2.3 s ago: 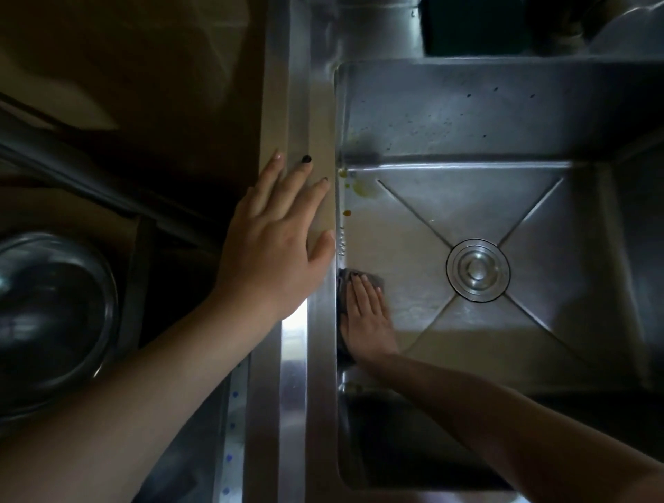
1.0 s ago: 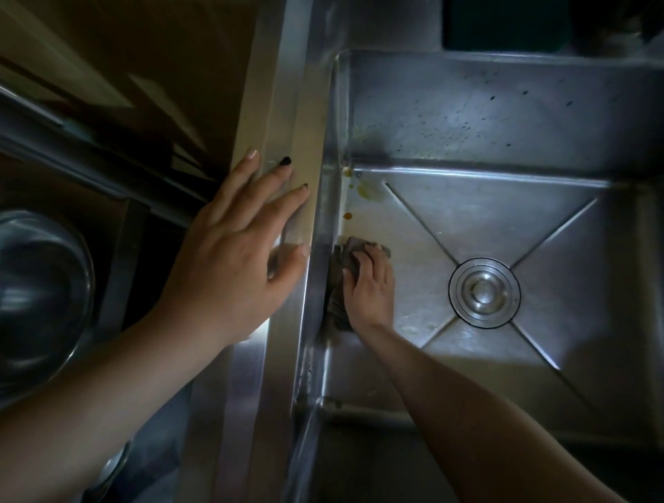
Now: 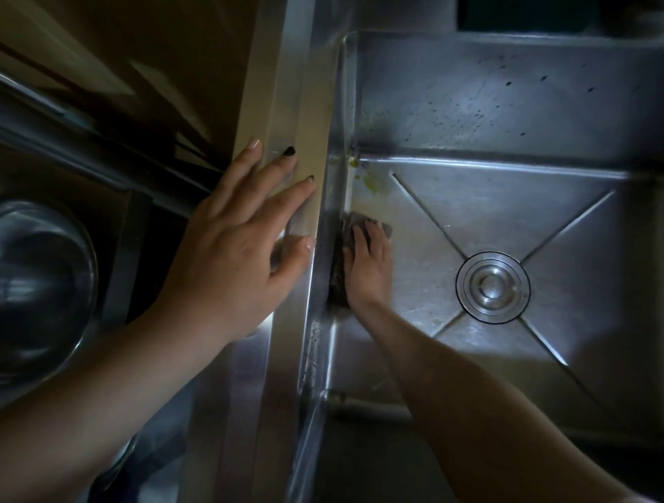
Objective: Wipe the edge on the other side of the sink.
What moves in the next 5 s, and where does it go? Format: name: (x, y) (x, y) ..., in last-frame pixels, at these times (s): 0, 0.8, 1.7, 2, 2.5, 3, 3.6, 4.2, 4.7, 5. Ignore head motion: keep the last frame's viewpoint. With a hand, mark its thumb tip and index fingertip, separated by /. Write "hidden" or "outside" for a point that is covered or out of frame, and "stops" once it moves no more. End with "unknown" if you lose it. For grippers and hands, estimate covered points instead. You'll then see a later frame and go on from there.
grey cleaning cloth: (361, 254) (361, 294) (362, 268) (364, 262) (366, 229) (370, 286) (369, 254) (363, 191) (366, 254) (365, 199)
left hand: (308, 229)/(302, 176) (310, 233)/(305, 176) (310, 232)/(302, 178) (309, 227)/(304, 176) (309, 233)/(304, 174) (311, 237)/(303, 182) (334, 134)/(335, 77) stops
right hand: (349, 248)/(360, 229) (348, 293)/(356, 269) (352, 262)/(364, 239) (355, 255)/(367, 232) (353, 225)/(365, 199) (359, 283)/(367, 245) (361, 242)/(367, 214) (355, 179)/(362, 156) (353, 253)/(357, 228) (357, 186)/(361, 160)

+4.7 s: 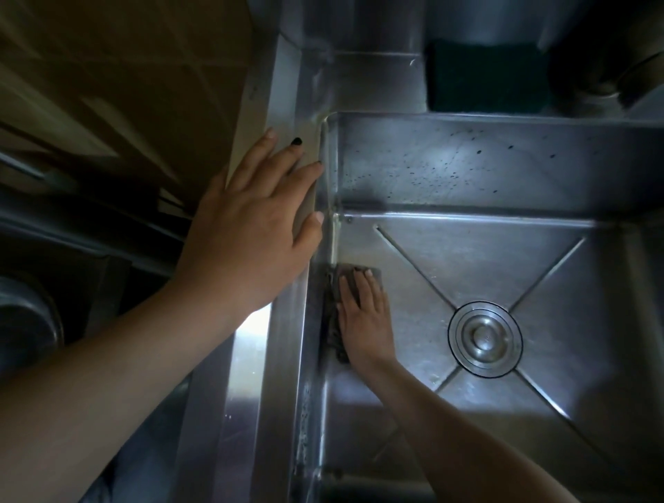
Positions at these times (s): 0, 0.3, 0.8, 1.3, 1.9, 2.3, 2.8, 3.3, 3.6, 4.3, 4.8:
grey cleaning cloth: (355, 308) (351, 252) (361, 304) (354, 249) (359, 293) (417, 254) (379, 312) (403, 267) (414, 298) (409, 387) (394, 324)
left hand: (318, 210)/(315, 157) (316, 210)/(314, 155) (317, 212)/(312, 158) (315, 210)/(312, 155) (316, 209)/(311, 156) (317, 211)/(311, 156) (319, 208)/(314, 157) (317, 208)/(313, 154) (313, 196)/(309, 159) (330, 363)/(310, 287) (325, 368)/(308, 285)
right hand: (341, 308)/(344, 281) (342, 241)/(345, 215) (351, 315)/(354, 283) (353, 246)/(354, 214) (349, 303)/(349, 275) (410, 250)/(418, 225) (368, 334)/(372, 301) (394, 264)/(400, 239) (406, 294)/(413, 268) (423, 419)/(402, 381) (392, 331)/(385, 302)

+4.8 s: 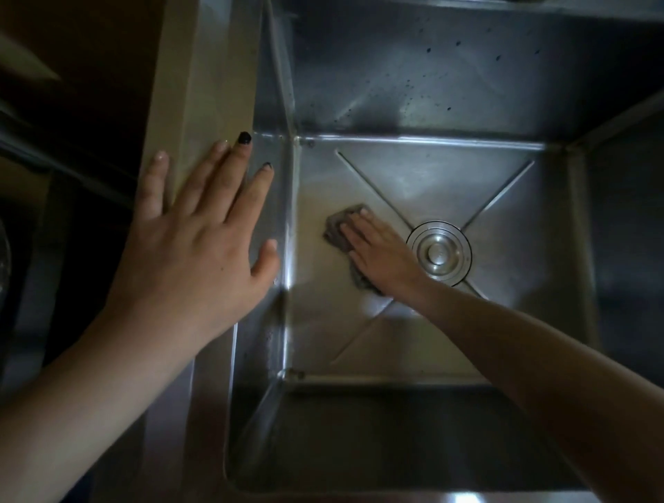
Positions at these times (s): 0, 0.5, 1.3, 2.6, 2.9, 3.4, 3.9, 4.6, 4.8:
grey cleaning cloth: (355, 244) (367, 310) (370, 244) (362, 281) (350, 292) (295, 182) (274, 90) (275, 112) (280, 136)
left hand: (272, 235)/(254, 159) (269, 240)/(259, 165) (272, 234)/(247, 158) (271, 235)/(252, 152) (256, 218)/(240, 151) (222, 69)/(221, 16) (256, 29)/outside stops
right hand: (353, 250)/(347, 224) (372, 327)/(356, 303) (359, 249)/(367, 218) (363, 277)/(357, 255) (340, 267)/(341, 254) (309, 151)/(312, 133) (270, 61)/(281, 39) (272, 83)/(280, 62) (277, 114)/(287, 93)

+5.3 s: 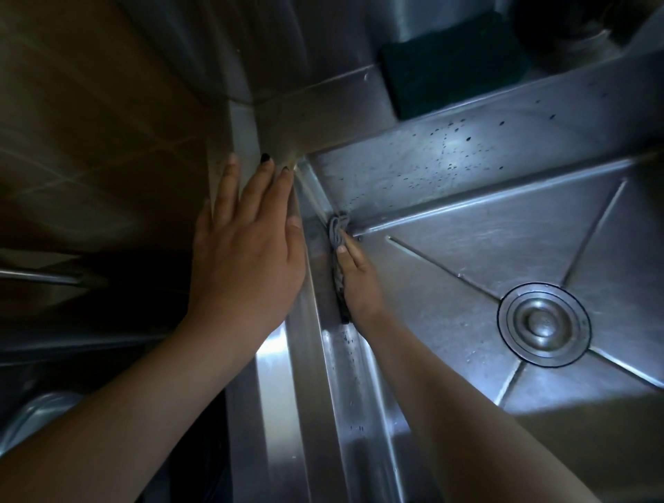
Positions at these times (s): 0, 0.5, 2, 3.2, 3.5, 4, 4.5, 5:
grey cleaning cloth: (339, 265) (316, 266) (324, 294) (342, 304) (352, 297) (380, 365) (343, 396) (336, 383)
left hand: (294, 213)/(283, 159) (290, 210)/(282, 155) (291, 208)/(282, 159) (293, 205)/(284, 157) (300, 205)/(288, 167) (306, 312)/(307, 275) (309, 389)/(306, 322) (326, 389)/(301, 314)
right hand: (338, 249)/(335, 230) (315, 235)/(309, 198) (317, 271)/(314, 233) (338, 283)/(325, 280) (353, 273)/(348, 258) (381, 332)/(366, 318) (341, 364)/(334, 322) (338, 358)/(328, 307)

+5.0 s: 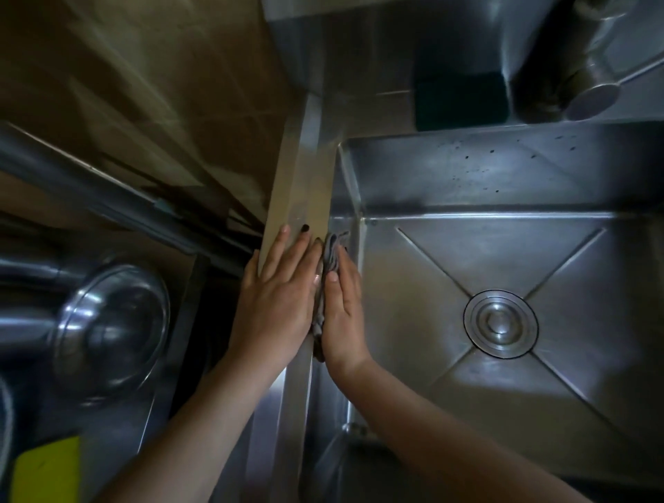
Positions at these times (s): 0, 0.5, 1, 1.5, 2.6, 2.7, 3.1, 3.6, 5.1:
grey cleaning cloth: (325, 290) (343, 298) (340, 317) (328, 285) (326, 320) (325, 312) (327, 290) (345, 312) (329, 430)
left hand: (318, 274)/(315, 237) (315, 273)/(313, 240) (317, 271)/(314, 239) (318, 270)/(313, 239) (314, 269)/(313, 237) (314, 269)/(313, 237) (313, 270)/(314, 236) (312, 270)/(313, 235) (307, 369)/(309, 319)
right hand: (331, 273)/(333, 242) (346, 283)/(350, 263) (341, 317)/(350, 293) (331, 283)/(334, 249) (327, 315)/(337, 281) (323, 308)/(333, 272) (328, 287)/(334, 251) (344, 305)/(352, 281) (307, 427)/(327, 371)

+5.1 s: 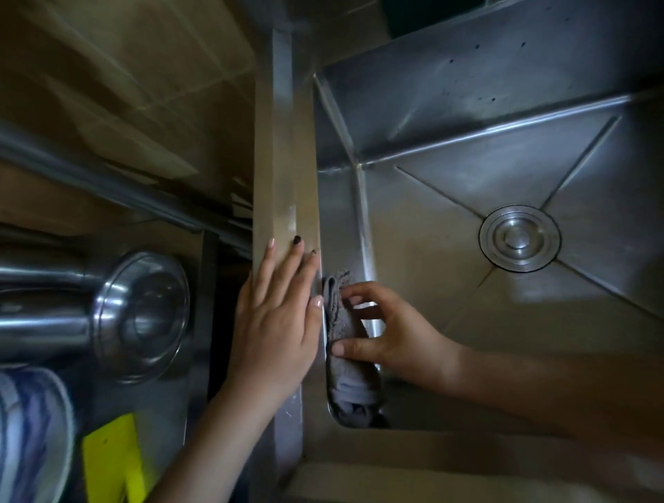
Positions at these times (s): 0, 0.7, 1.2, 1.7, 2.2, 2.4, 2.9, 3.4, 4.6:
grey cleaning cloth: (350, 347) (370, 343) (349, 349) (353, 346) (377, 341) (380, 342) (364, 351) (372, 341) (382, 323)
right hand: (328, 349)/(338, 293) (349, 341)/(356, 301) (334, 364)/(334, 309) (339, 366)/(345, 312) (363, 351)/(366, 307) (365, 353)/(367, 309) (347, 373)/(347, 318) (352, 349)/(354, 303) (371, 330)/(368, 286)

